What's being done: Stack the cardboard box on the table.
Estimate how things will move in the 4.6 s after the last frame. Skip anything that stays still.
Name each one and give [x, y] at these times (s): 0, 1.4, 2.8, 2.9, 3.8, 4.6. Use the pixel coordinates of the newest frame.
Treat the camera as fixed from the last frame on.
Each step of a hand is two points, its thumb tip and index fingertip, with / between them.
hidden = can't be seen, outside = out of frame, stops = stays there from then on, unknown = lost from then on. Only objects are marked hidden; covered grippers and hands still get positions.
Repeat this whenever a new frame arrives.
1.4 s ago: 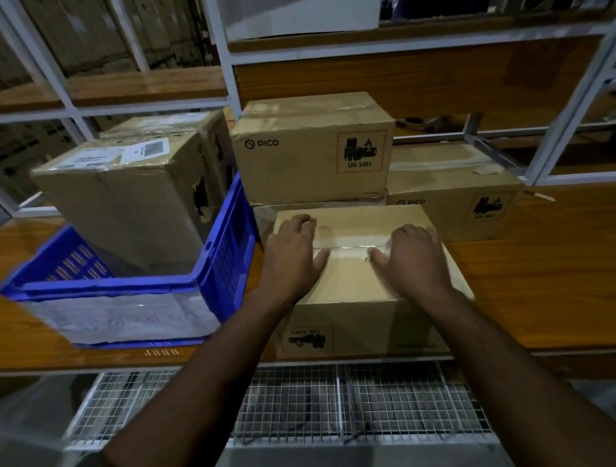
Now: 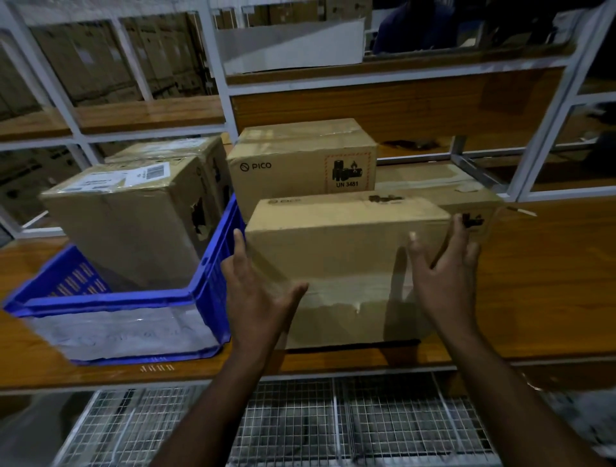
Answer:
brown PICO cardboard box: [346, 272] [349, 273] [350, 274] [349, 274] [343, 274] [349, 255]
left hand: [308, 281]/[234, 230] [313, 239]/[300, 220] [330, 238]/[327, 221] [328, 235]/[328, 218] [281, 242]/[274, 222] [255, 267]/[254, 257]
right hand: [413, 236]/[460, 213] [342, 231]/[354, 232] [343, 232]/[344, 234] [336, 231]/[330, 231] [406, 236]/[405, 227] [400, 193]/[431, 171]

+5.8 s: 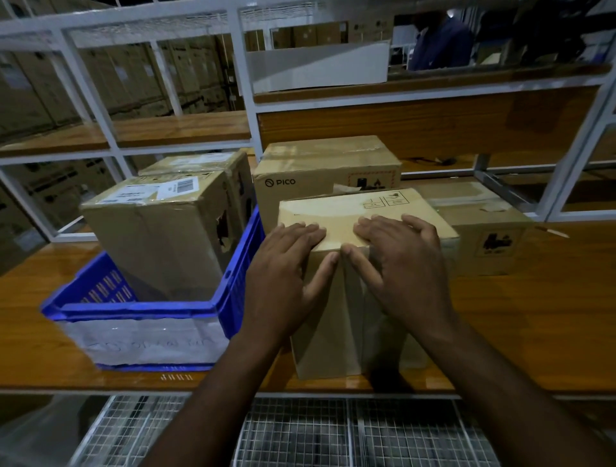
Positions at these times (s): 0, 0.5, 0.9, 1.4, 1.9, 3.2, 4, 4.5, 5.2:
brown PICO cardboard box: [361, 279] [362, 281] [363, 279] [366, 282] [363, 281] [380, 329] [358, 316] [358, 311] [362, 315]
left hand: [332, 255]/[322, 230] [324, 238]/[309, 222] [342, 219]/[332, 211] [297, 246]/[304, 230] [307, 315]/[305, 292] [308, 417]/[282, 338] [267, 248]/[246, 211] [339, 255]/[328, 238] [318, 253]/[319, 237]
right hand: [347, 246]/[357, 229] [395, 221]/[399, 212] [378, 204]/[384, 211] [437, 230]/[429, 216] [423, 303]/[424, 283] [474, 334]/[465, 320] [434, 239]/[425, 228] [380, 243]/[379, 242] [335, 262]/[339, 247]

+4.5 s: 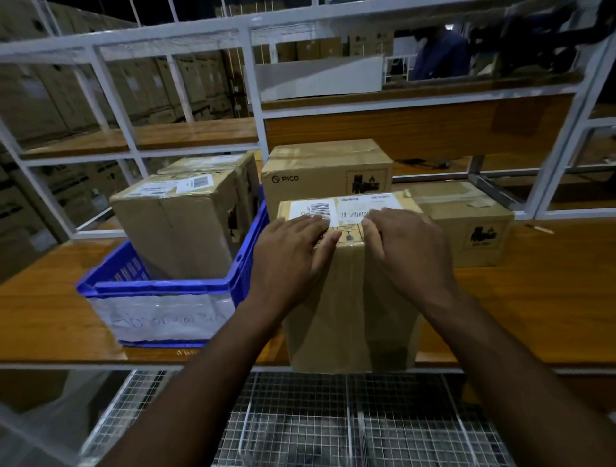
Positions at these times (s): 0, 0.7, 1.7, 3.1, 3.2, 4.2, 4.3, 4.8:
brown PICO cardboard box: [351, 279] [355, 281] [435, 265] [539, 184] [529, 179] [459, 169] stops
left hand: [334, 230]/[326, 220] [318, 229]/[319, 219] [315, 285]/[335, 295] [478, 175]/[445, 149] [474, 167]/[438, 142] [429, 180]/[432, 149] [441, 182]/[439, 153] [444, 192]/[434, 156]
right hand: [369, 221]/[369, 223] [331, 235]/[336, 227] [540, 221]/[523, 221] outside outside [529, 139]/[529, 138] [527, 139]/[527, 138] [505, 146]/[514, 127]

